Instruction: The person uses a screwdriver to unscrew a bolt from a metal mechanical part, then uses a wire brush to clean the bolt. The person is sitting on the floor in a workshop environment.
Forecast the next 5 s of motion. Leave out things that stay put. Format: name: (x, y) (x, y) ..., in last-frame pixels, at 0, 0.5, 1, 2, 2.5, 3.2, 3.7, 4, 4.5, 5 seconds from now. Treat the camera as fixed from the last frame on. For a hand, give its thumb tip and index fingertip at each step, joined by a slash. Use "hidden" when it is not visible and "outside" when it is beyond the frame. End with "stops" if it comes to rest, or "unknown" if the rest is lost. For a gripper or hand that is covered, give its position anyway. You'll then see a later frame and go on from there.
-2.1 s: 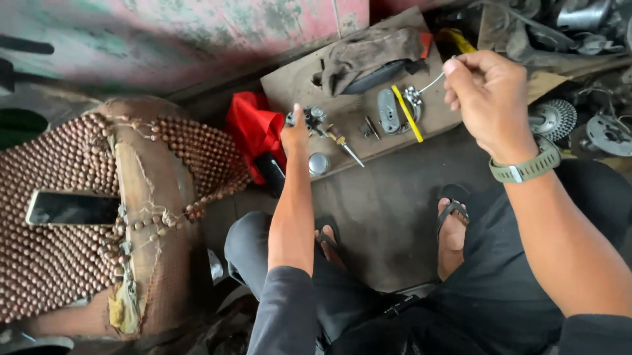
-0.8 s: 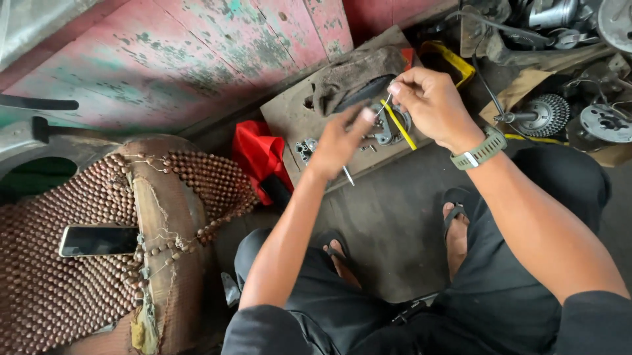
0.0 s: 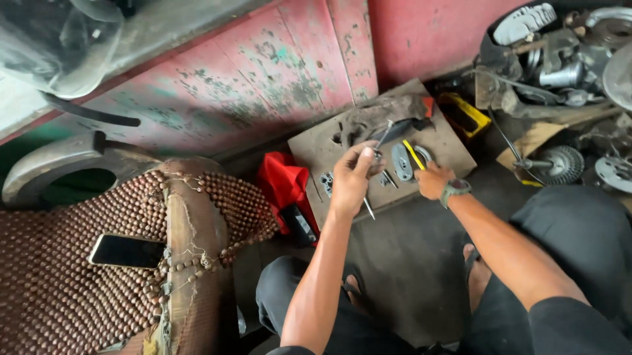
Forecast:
yellow wire brush: (415, 156) (413, 159) (412, 117) (554, 156) (494, 196) (443, 199) (500, 177) (502, 182) (455, 199) (455, 205)
small metal part with bent wire link: (376, 154) (376, 153) (368, 150) (377, 171) (381, 173) (379, 178) stops
left hand: (367, 150)/(374, 143) (373, 151)/(374, 141) (374, 155)/(362, 134) (393, 183)/(371, 153) (390, 185)/(370, 155) (390, 190)/(372, 164) (394, 187)/(367, 158) (394, 187)/(366, 166) (393, 188)/(368, 168) (391, 190)/(369, 174)
right hand: (417, 181)/(420, 175) (422, 191)/(420, 182) (407, 149)/(403, 142) (462, 141)/(446, 130) (427, 163)/(404, 148) (427, 163)/(405, 154) (438, 160)/(418, 134) (438, 164)/(419, 135) (419, 177)/(399, 146) (423, 176)/(400, 149)

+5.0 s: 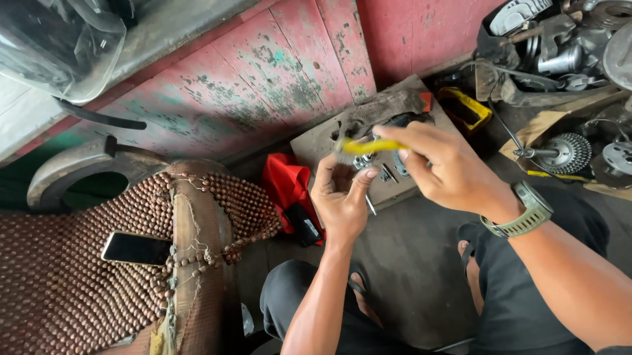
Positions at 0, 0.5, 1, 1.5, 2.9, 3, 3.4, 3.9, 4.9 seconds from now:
yellow wire brush: (385, 145) (391, 149) (424, 129) (411, 131) (425, 138) (415, 127) (408, 136) (416, 154) (427, 165)
small metal part with bent wire link: (361, 161) (362, 166) (368, 163) (377, 167) (375, 161) (370, 158) (370, 158) (379, 162) (364, 155)
left hand: (373, 170)/(353, 156) (377, 173)/(356, 149) (382, 177)/(358, 156) (388, 181)/(364, 158) (374, 172)/(370, 149) (366, 170)/(366, 148) (366, 171)/(363, 146) (381, 177)/(367, 146) (358, 166)/(361, 140)
right hand: (403, 154)/(377, 128) (404, 154)/(383, 125) (400, 156)/(408, 156) (394, 171)/(397, 130) (413, 146)/(405, 133) (429, 135)/(414, 126) (414, 138)/(408, 137) (399, 154)/(399, 162) (411, 182)/(421, 191)

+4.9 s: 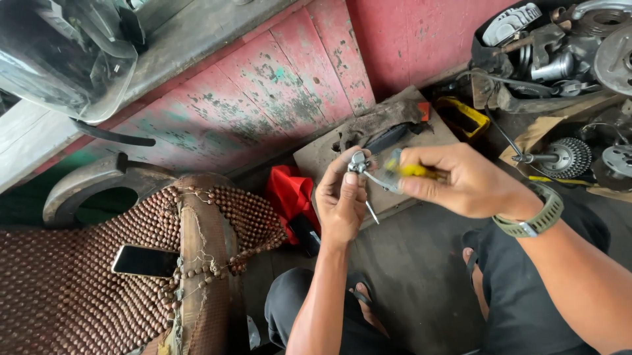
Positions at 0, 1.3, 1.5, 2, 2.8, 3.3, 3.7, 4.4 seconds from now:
yellow wire brush: (417, 171) (407, 145) (403, 150) (401, 157) (434, 127) (398, 161) (399, 159) (405, 151)
left hand: (353, 174)/(356, 150) (364, 173)/(366, 166) (362, 173)/(364, 169) (365, 173)/(368, 168) (356, 176)/(358, 167) stops
right hand: (403, 188)/(413, 196) (408, 147)/(406, 147) (405, 152)/(405, 154) (403, 157)/(405, 164) (432, 133)/(437, 132) (400, 164)/(401, 162) (403, 160)/(404, 160) (402, 158)/(406, 159)

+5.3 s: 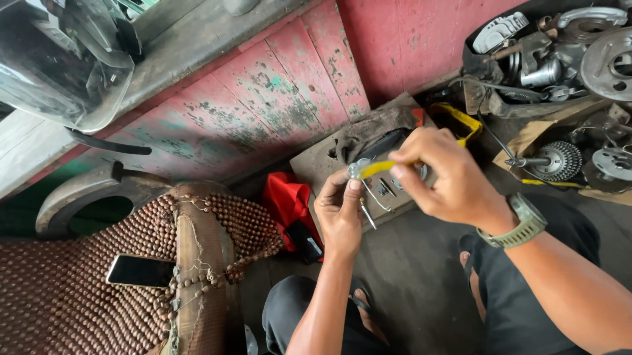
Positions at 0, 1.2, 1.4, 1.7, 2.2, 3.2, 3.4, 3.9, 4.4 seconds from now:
yellow wire brush: (397, 163) (415, 144) (402, 162) (401, 157) (408, 149) (407, 151) (402, 161) (408, 150) (406, 154)
right hand: (397, 167)/(397, 165) (408, 145)/(408, 145) (398, 163)/(398, 162) (400, 157)/(399, 158) (401, 152)/(403, 153) (401, 153)/(397, 149) (397, 164)/(391, 157) (401, 154)/(399, 149) (400, 158)/(398, 154)

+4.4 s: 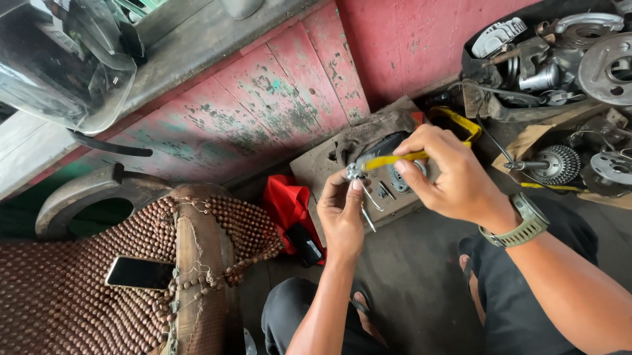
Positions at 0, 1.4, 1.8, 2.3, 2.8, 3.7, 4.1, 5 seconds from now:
small metal part with bent wire link: (355, 173) (368, 177) (363, 175) (362, 174) (359, 175) (351, 169) (352, 171) (359, 176)
left hand: (359, 183)/(358, 175) (374, 182)/(372, 177) (366, 181)/(367, 173) (361, 180)/(365, 172) (357, 178)/(369, 170) (346, 180)/(351, 171) (351, 179)/(356, 171) (364, 182)/(367, 172)
right hand: (399, 161)/(397, 157) (403, 159)/(401, 160) (400, 164)/(404, 171) (403, 156)/(407, 162) (399, 164)/(401, 167) (405, 159)/(408, 158) (406, 160)/(408, 160) (395, 168)/(398, 171)

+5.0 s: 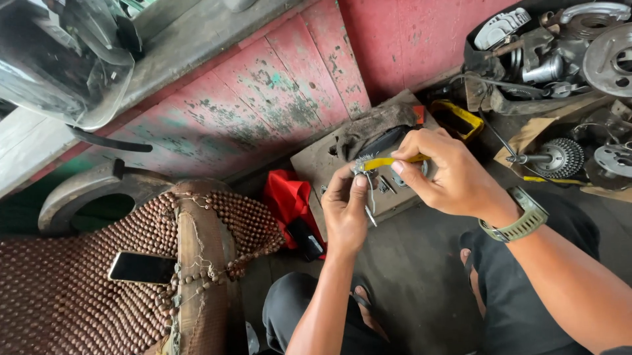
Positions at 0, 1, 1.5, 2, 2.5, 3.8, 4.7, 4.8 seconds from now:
yellow wire brush: (405, 159) (405, 161) (407, 159) (412, 154) (411, 157) (416, 149) (403, 164) (401, 168)
left hand: (365, 176)/(367, 166) (360, 178)/(362, 170) (351, 176)/(355, 168) (351, 175)/(355, 167) (355, 177)/(359, 169) (360, 178)/(363, 173) (370, 179)/(371, 176) (370, 178)/(371, 175)
right hand: (396, 162)/(399, 165) (398, 162)/(402, 168) (400, 162)/(404, 165) (404, 158)/(408, 161) (403, 158)/(409, 164) (415, 154)/(417, 158) (404, 165)/(410, 175) (403, 169)/(408, 181)

